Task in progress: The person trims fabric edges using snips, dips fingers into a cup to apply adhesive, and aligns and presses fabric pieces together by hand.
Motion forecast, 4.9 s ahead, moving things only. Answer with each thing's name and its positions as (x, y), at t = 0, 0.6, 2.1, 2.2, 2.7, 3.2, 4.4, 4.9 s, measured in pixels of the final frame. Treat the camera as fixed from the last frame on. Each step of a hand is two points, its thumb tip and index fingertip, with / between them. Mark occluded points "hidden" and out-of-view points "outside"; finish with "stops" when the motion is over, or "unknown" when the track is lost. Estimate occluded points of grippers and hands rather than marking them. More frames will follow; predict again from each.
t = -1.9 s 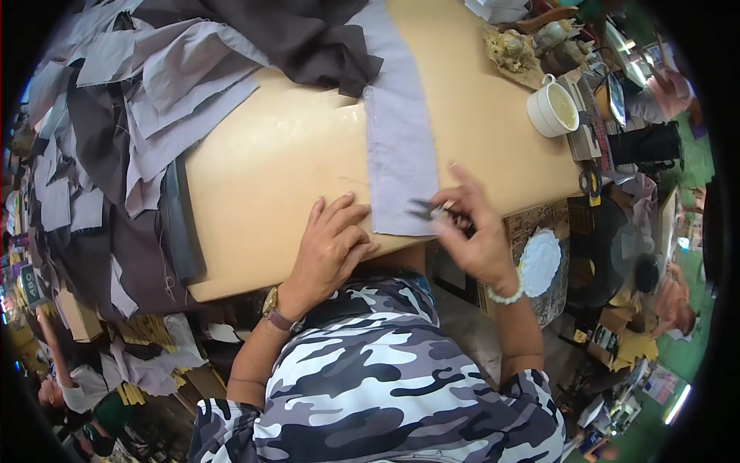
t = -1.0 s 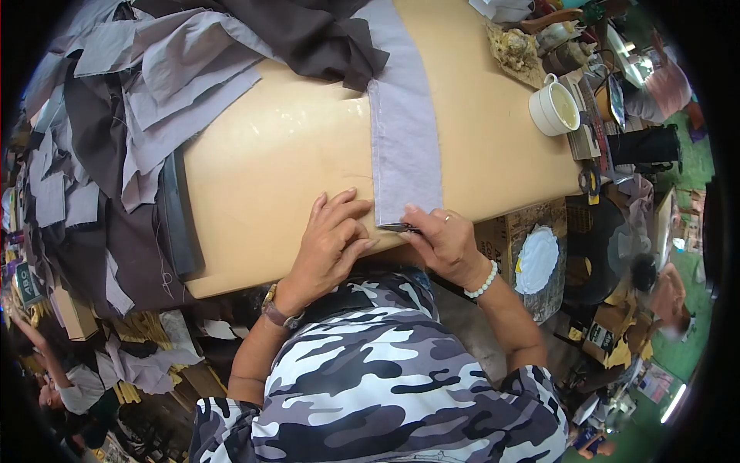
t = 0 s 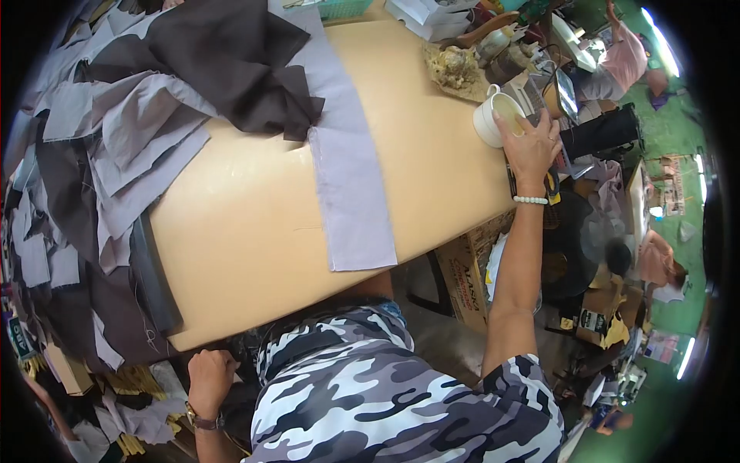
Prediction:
dark brown fabric piece with lavender end strips: (249, 69) (249, 69) (249, 69) (249, 69) (247, 89) (255, 37) (178, 56) (167, 54)
left hand: (234, 362)/(230, 364) (274, 172)/(274, 161) (248, 194)/(254, 173) (246, 196)/(251, 175) (311, 145)/(316, 128) (361, 73)/(363, 65) (139, 133)/(142, 150) (78, 91)/(85, 88)
right hand: (496, 119)/(521, 117) (509, 150)/(501, 131) (351, 238)/(328, 218) (347, 232)/(328, 212) (389, 247)/(367, 228) (475, 183)/(478, 164) (464, 184)/(486, 162) (464, 182)/(485, 163)

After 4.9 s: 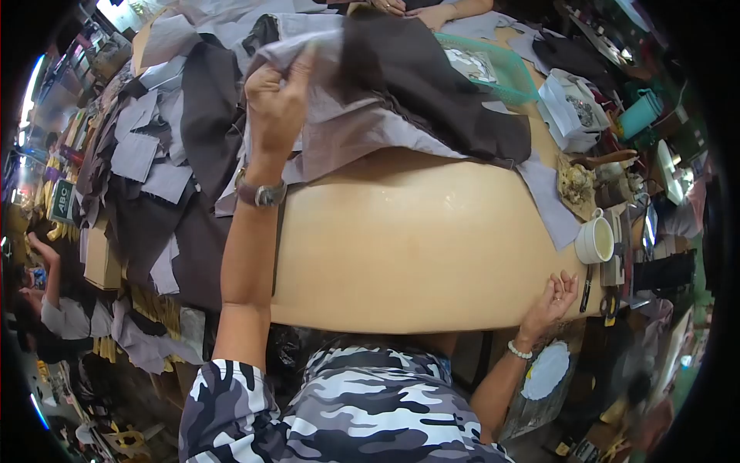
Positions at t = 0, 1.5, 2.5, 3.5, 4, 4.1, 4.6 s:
dark brown fabric piece with lavender end strips: (410, 83) (408, 155) (422, 119) (411, 117) (414, 109) (417, 107) (421, 105)
left hand: (313, 52)/(317, 53) (334, 160)/(333, 150) (413, 136)/(385, 121) (394, 205)/(395, 151) (378, 176)/(391, 154) (381, 186)/(392, 157) (383, 209)/(392, 157)
right hand: (553, 283)/(573, 273) (410, 306)/(427, 277) (392, 264)/(390, 224) (395, 310)/(405, 276) (508, 273)/(522, 251) (579, 256)/(599, 239) (595, 241)/(610, 245)

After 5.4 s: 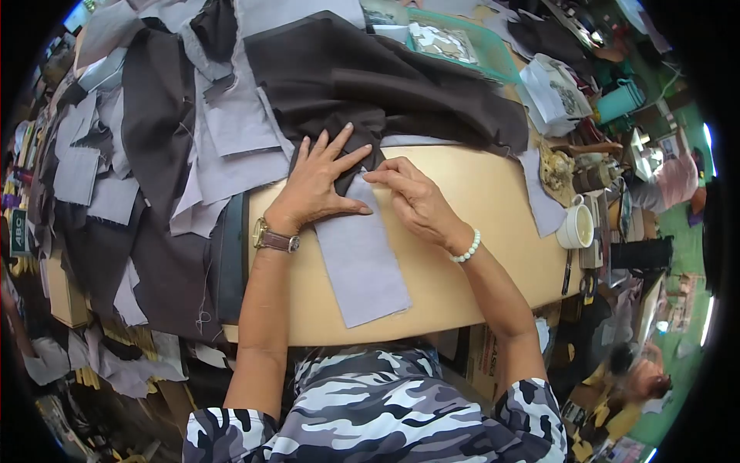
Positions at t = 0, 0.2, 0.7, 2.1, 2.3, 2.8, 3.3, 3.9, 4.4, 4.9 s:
dark brown fabric piece with lavender end strips: (364, 90) (362, 89) (363, 91) (367, 96) (376, 97) (402, 101) (419, 101) (377, 98) (364, 102) (362, 104)
right hand: (400, 198)/(372, 180) (393, 193)/(366, 175) (389, 189)/(369, 176) (384, 209)/(372, 192) (380, 202)/(368, 190) (567, 233)/(574, 209) (576, 234)/(590, 231) (485, 228)/(463, 212) (382, 187)/(356, 182) (389, 265)/(368, 264)

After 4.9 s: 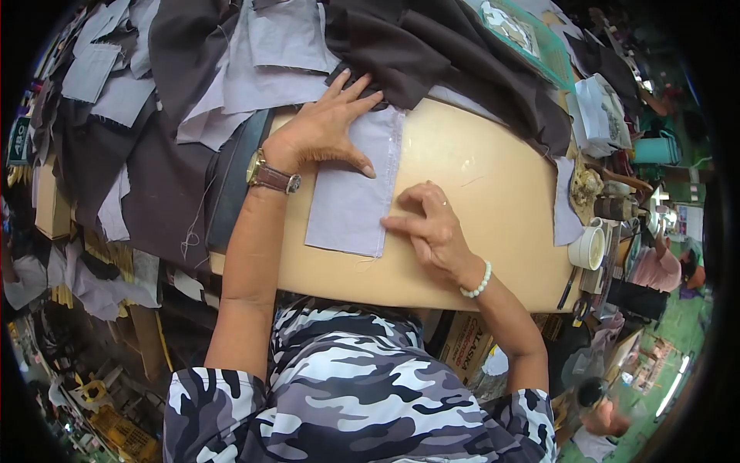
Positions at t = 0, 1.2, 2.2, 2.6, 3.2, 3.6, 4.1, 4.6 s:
black thread snips: hidden hidden hidden (573, 287) (433, 278) (388, 277) (392, 272) (457, 266)
dark brown fabric piece with lavender end strips: (428, 52) hidden (441, 84) stops
right hand: (410, 226)/(389, 219) (398, 279)/(380, 261) (589, 324)/(605, 316) (562, 293)/(580, 288) (431, 286)/(449, 251) (381, 288)/(409, 251) (385, 282)/(418, 248) (453, 263)/(489, 244)

